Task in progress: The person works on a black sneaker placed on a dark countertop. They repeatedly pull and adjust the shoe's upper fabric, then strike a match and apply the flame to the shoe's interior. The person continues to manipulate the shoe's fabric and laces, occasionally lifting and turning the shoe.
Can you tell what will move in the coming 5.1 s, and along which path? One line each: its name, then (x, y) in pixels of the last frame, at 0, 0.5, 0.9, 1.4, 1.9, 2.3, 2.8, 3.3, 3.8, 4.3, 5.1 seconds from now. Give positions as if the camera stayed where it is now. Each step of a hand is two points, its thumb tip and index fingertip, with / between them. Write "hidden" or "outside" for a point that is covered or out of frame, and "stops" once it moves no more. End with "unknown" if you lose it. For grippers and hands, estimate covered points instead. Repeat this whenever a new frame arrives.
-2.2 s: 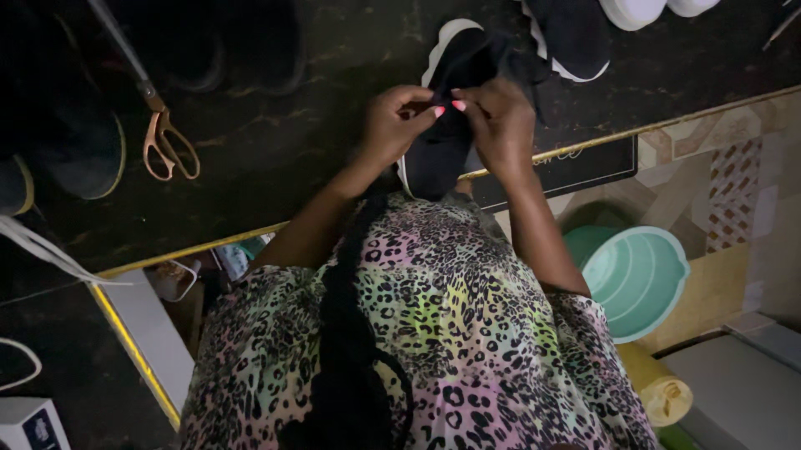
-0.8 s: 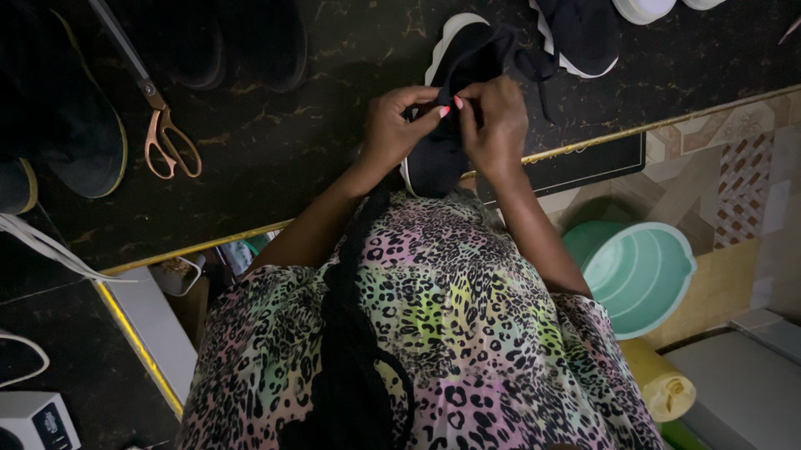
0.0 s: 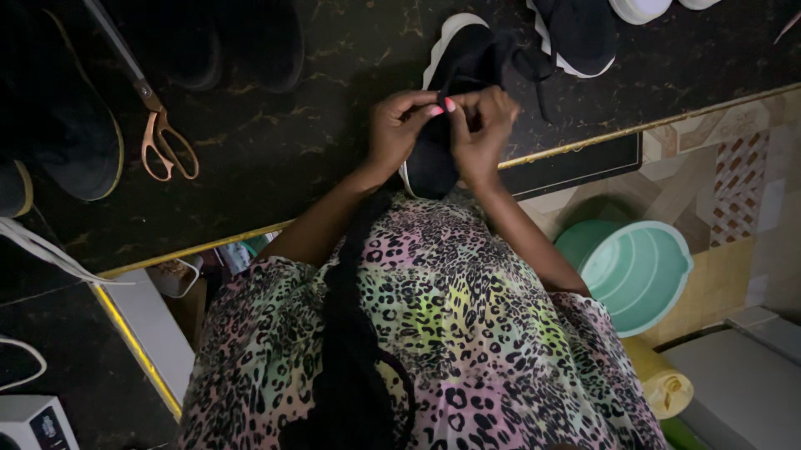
black sneaker with white sole: (446, 108) (450, 110) (454, 114) (454, 114) (454, 117) (454, 119) (457, 111) (456, 114) (459, 114) (464, 111) (469, 103)
left hand: (439, 107)/(441, 96) (426, 97)/(424, 93) (431, 102)/(428, 99) (425, 97)/(423, 92) (422, 96)/(423, 86) (358, 29)/(355, 27) (405, 71)/(406, 63) (449, 88)/(437, 103) (450, 89)/(434, 105) (446, 94)/(439, 105) (448, 80)/(448, 72)
right hand: (450, 101)/(459, 108) (511, 99)/(494, 95) (454, 119)/(461, 87) (441, 120)/(447, 97) (454, 106)/(457, 94) (458, 103)/(457, 91) (511, 100)/(511, 82) (500, 125)/(499, 116) (505, 120)/(505, 116) (505, 104)/(507, 100) (509, 92)/(513, 86)

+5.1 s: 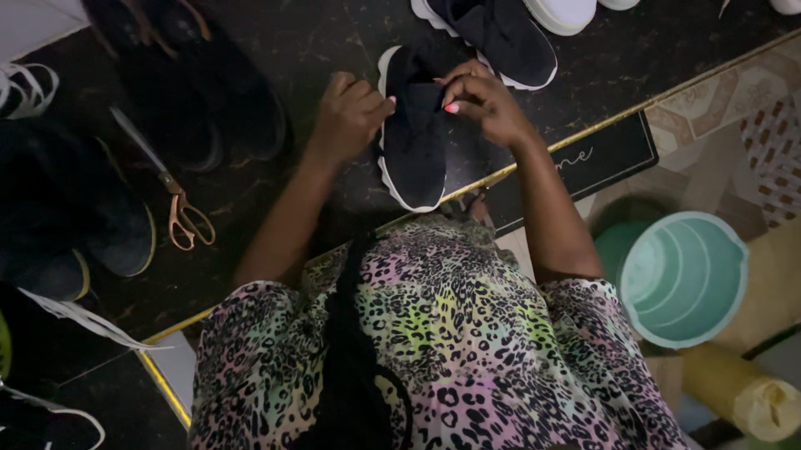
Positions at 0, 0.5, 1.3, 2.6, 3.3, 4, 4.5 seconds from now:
black sneaker with white sole: (414, 127) (417, 125) (416, 85) (398, 33) (384, 62) (383, 77) (386, 105)
left hand: (391, 113)/(389, 107) (421, 103)/(414, 80) (395, 84)/(388, 90) (328, 102)/(342, 64) (364, 101)/(354, 83) (349, 111)/(346, 98) (358, 123)/(356, 108)
right hand: (446, 111)/(448, 104) (446, 103)/(449, 98) (424, 136)/(435, 125) (531, 140)/(534, 132) (429, 115)/(436, 97) (501, 129)/(508, 115) (534, 99)/(540, 81)

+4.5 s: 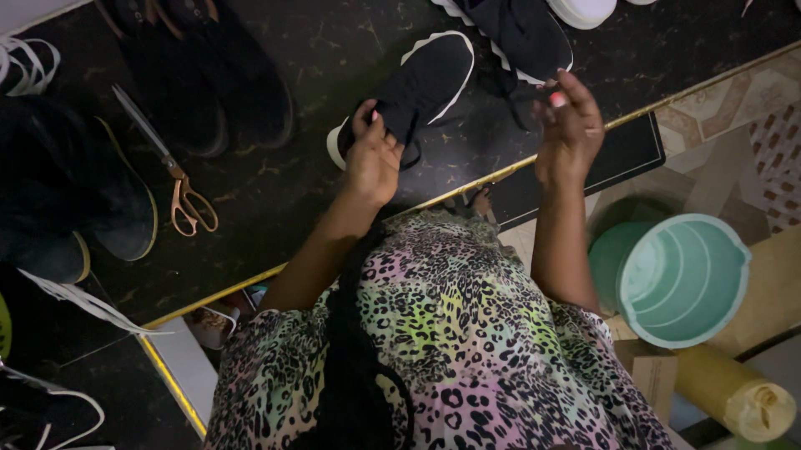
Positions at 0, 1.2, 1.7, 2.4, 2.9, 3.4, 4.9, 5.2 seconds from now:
black sneaker with white sole: (404, 100) (424, 114) (427, 115) (427, 117) (427, 116) (416, 112) (398, 126) (421, 101)
left hand: (376, 118)/(374, 103) (395, 109)/(400, 99) (398, 113)/(404, 104) (397, 110)/(405, 102) (398, 111)/(400, 106) (362, 93)/(367, 93) (382, 134)/(369, 151) (378, 82)/(383, 75)
right hand: (561, 100)/(568, 81) (403, 121)/(411, 122) (410, 120)/(421, 126) (410, 123)/(421, 124) (413, 122)/(429, 116) (409, 164)/(439, 134) (425, 56)/(430, 52) (503, 89)/(506, 50)

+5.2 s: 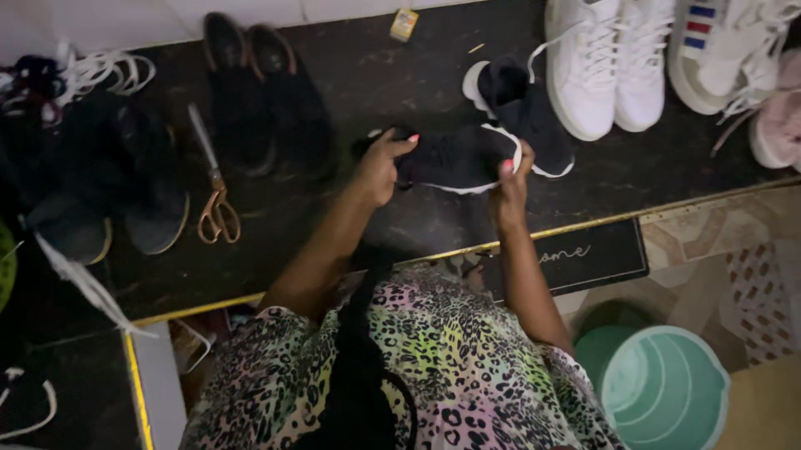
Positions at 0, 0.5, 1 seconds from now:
black sneaker with white sole: (444, 159) (457, 143) (458, 139)
left hand: (412, 138)/(416, 134) (432, 122)/(448, 127) (453, 70)/(485, 95)
right hand: (513, 160)/(518, 133) (557, 156)/(536, 138) (506, 175)/(514, 156)

